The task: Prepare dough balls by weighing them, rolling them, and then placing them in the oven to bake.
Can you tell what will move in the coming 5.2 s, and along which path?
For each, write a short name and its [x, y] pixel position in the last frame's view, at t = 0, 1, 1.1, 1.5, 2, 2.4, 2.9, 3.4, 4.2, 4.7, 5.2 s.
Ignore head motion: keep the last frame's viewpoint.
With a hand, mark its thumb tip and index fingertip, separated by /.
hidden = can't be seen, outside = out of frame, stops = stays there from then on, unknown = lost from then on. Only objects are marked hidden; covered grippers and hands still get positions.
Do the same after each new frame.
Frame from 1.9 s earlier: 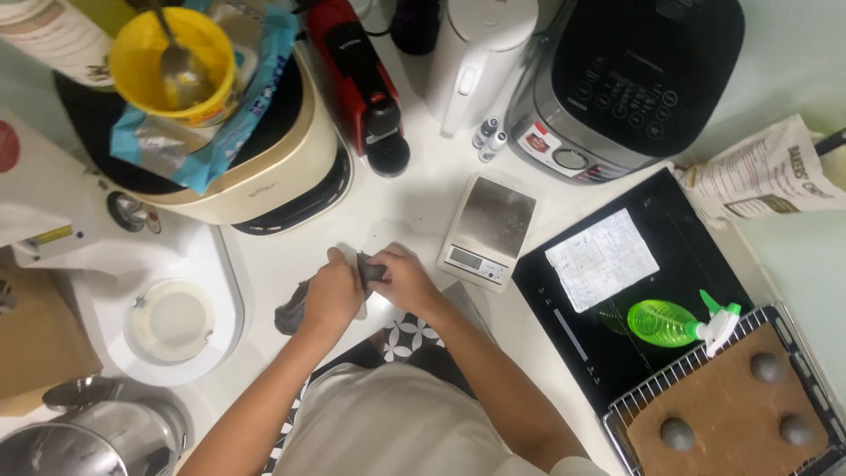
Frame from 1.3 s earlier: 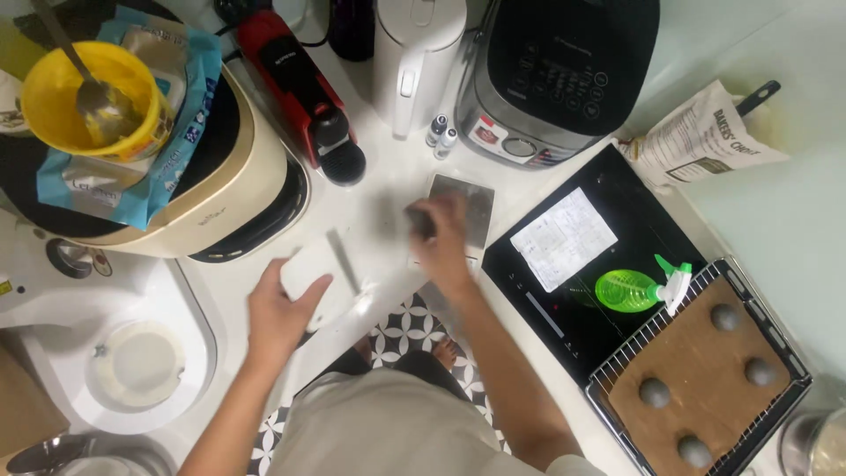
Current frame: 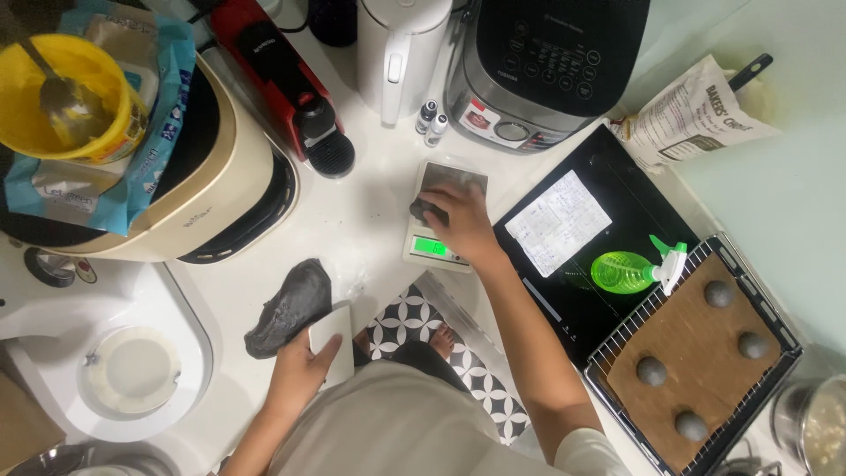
white plastic dough scraper: [333, 342] [313, 288] [312, 292] [318, 297] [322, 285] [327, 341] [307, 314] [313, 307] [322, 284] [313, 303] [315, 281]
small dark dough scrap: hidden [333, 280] [334, 281] [341, 271] [347, 259] hidden hidden hidden hidden hidden hidden
small dark dough scrap: hidden hidden hidden hidden hidden hidden [323, 290] [330, 276] [372, 239] hidden hidden
left hand: [338, 341]/[326, 324] [304, 276]/[277, 269] [305, 283]/[279, 274] [315, 290]/[297, 287] [325, 275]/[307, 272] [333, 333]/[323, 323] [308, 303]/[300, 303] [316, 295]/[307, 295] [321, 271]/[305, 263] [315, 292]/[299, 282] [318, 272]/[304, 260]
right hand: [427, 213]/[425, 200] [333, 289]/[326, 265] [336, 292]/[328, 273] [338, 277]/[336, 265] [345, 263]/[337, 246] [391, 222]/[393, 189] [322, 286]/[313, 276] [329, 279]/[325, 270] [358, 236]/[359, 215] [355, 258]/[348, 248] [343, 279]/[332, 269]

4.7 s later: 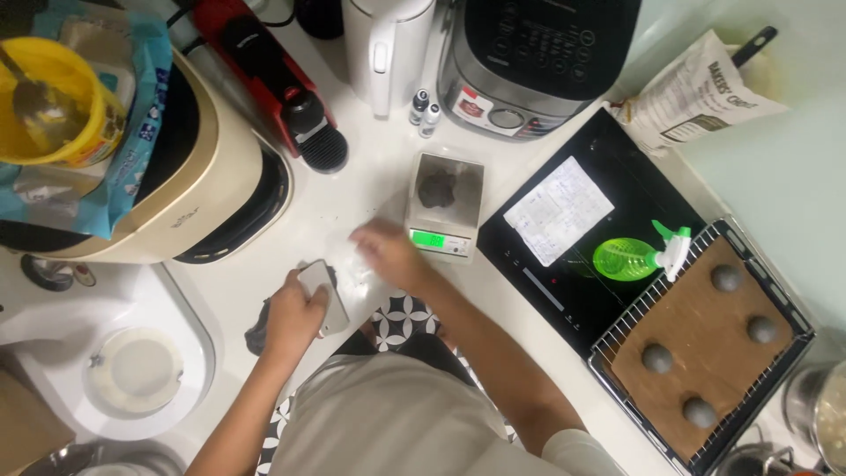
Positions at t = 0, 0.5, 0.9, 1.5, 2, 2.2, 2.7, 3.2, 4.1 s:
white plastic dough scraper: [324, 296] [327, 275] [314, 284] outside stops
dark gray dough ball: [436, 190] [436, 190] [436, 190] [436, 190] [383, 225] [378, 233] hidden hidden outside
left hand: [322, 286]/[304, 277] [323, 265]/[308, 254] [306, 269]/[297, 272] [390, 242]/[384, 213] [362, 205]/[355, 197] [339, 185]/[352, 177] [445, 390]/[461, 378] [462, 388]/[468, 366] [450, 402]/[462, 396]
right hand: [360, 249]/[353, 239] [349, 272]/[338, 262] [336, 272]/[335, 261] [536, 170]/[518, 168] [636, 228]/[632, 226] [599, 252]/[562, 252] [534, 295]/[406, 273] [525, 339]/[385, 290] [549, 362]/[391, 306]

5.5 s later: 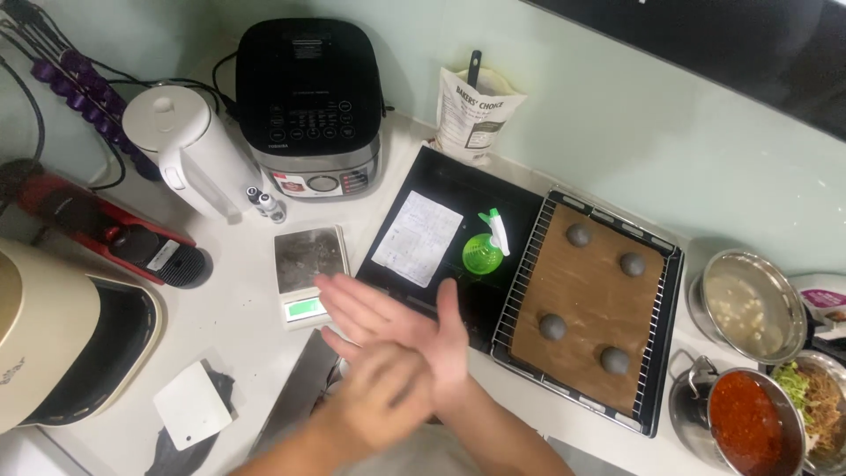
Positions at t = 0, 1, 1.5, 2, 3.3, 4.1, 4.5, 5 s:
dark gray dough ball: [402, 389] [377, 364] [414, 388] [376, 344] [364, 359] [353, 379] [362, 357] [385, 362]
left hand: [422, 392]/[420, 369] [415, 372]/[411, 349] [430, 386]/[427, 374] [427, 370]/[421, 357] [407, 380]/[401, 372] [396, 390]/[387, 376] [393, 370]/[384, 352] [389, 388]/[382, 360]
right hand: [455, 274]/[331, 283] [456, 276]/[337, 285] [435, 278]/[316, 292] [437, 272]/[321, 297] [390, 289]/[281, 303] [418, 274]/[296, 282] [405, 286]/[297, 291] [436, 286]/[315, 281]

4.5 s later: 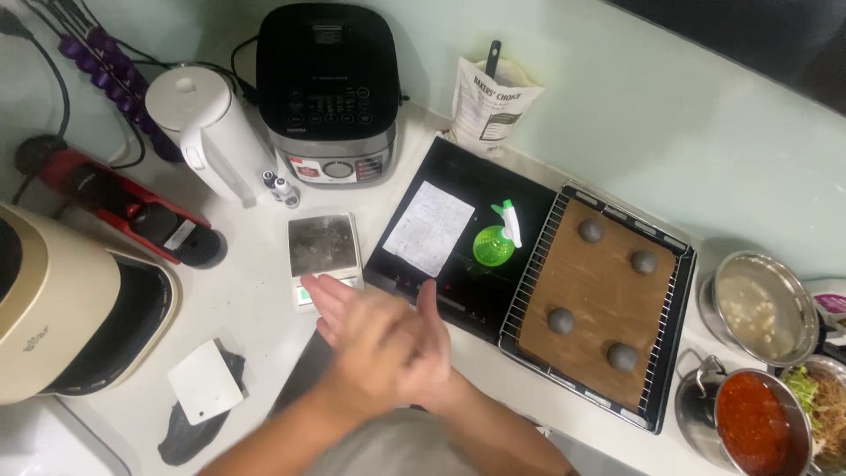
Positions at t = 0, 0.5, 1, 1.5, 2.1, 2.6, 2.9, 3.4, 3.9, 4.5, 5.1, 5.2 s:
dark gray dough ball: [403, 341] [425, 347] [447, 352] [406, 307] [420, 308] [450, 336] [463, 335] [469, 317] [475, 305] [485, 317] [493, 303] hidden
left hand: [431, 355]/[425, 336] [427, 373]/[421, 346] [465, 360]/[464, 338] [436, 336]/[436, 307] [448, 335]/[450, 310] [471, 346]/[473, 327] [478, 348]/[482, 326] [494, 325]/[498, 289] [471, 344]/[481, 271] [496, 350]/[507, 228] [511, 381]/[502, 218] [535, 365]/[542, 247]
right hand: [442, 272]/[334, 280] [473, 271]/[353, 268] [492, 260]/[371, 253] [477, 250]/[361, 248] [495, 259]/[386, 248] [530, 256]/[415, 235] [540, 260]/[425, 237] [530, 254]/[423, 232] [527, 249]/[432, 232] [532, 271]/[479, 225] [537, 269]/[442, 228] [576, 369]/[569, 257]

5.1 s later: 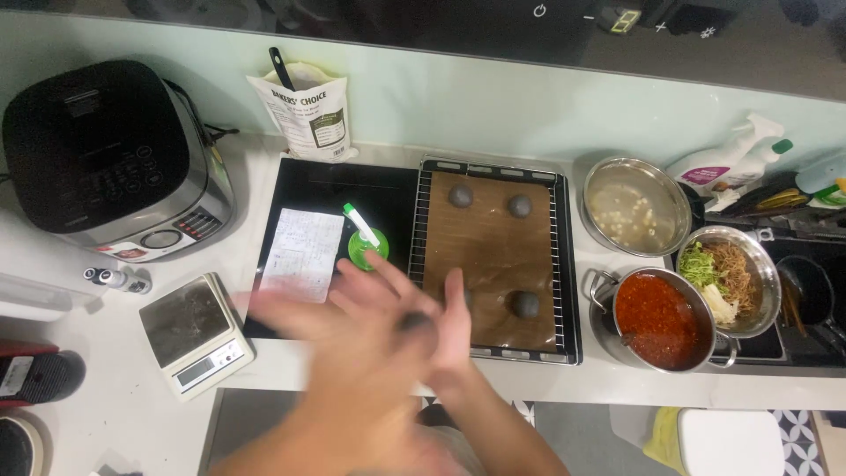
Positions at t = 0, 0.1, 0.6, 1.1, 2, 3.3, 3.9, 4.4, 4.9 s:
dark gray dough ball: [414, 327] hidden hidden hidden hidden hidden hidden hidden [392, 343]
left hand: [437, 430]/[372, 254] [479, 367]/[444, 247] [433, 364]/[432, 328] [434, 383]/[429, 364] [423, 378]/[413, 366] [417, 382]/[413, 357] [424, 376]/[421, 348] [437, 361]/[431, 345] [427, 357]/[419, 336]
right hand: [458, 259]/[347, 254] [516, 362]/[462, 263] [459, 263]/[345, 269] [434, 282]/[315, 297] [429, 286]/[306, 306] [450, 276]/[330, 291] [466, 264]/[340, 274] [450, 275]/[327, 282] [460, 276]/[343, 283]

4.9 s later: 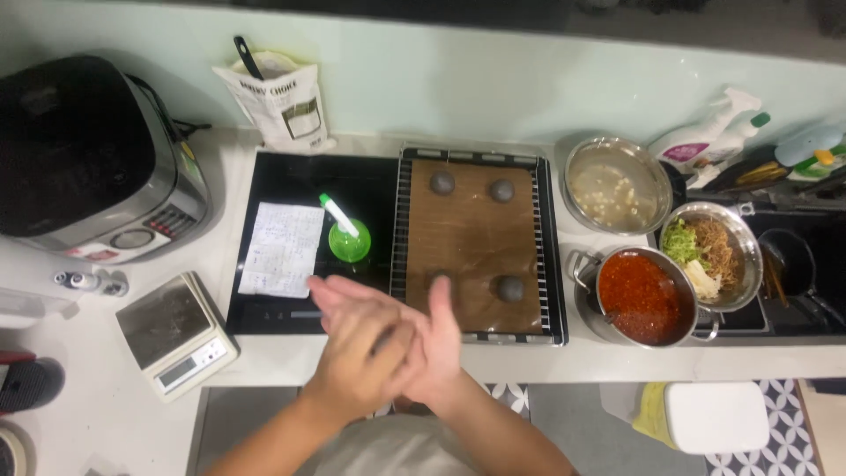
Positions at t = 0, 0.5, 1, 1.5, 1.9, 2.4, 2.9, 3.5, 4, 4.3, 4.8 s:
dark gray dough ball: [383, 340] [422, 361] [426, 305] [400, 283] [410, 183] [420, 148] [466, 140] stops
green spray bottle: [348, 235] [348, 235] [348, 235] [348, 235] [348, 235] [348, 235] [348, 235] [382, 144] [381, 142] [380, 233] [416, 266]
left hand: [422, 353]/[414, 331] [435, 371]/[430, 351] [400, 351]/[378, 288] [410, 350]/[421, 281] [407, 257]/[412, 234] [408, 195]/[410, 170] [305, 242]/[274, 236] [348, 181]/[326, 156] [344, 199]/[343, 171] [372, 282]/[380, 267] [431, 281]/[434, 277]
right hand: [454, 270]/[336, 279] [466, 262]/[345, 272] [460, 246]/[349, 257] [450, 239]/[349, 248] [475, 235]/[417, 239] [528, 222]/[456, 194] [524, 209]/[453, 177] [510, 215]/[444, 187] [502, 282]/[469, 300] [482, 340]/[506, 336] [480, 335]/[506, 322]

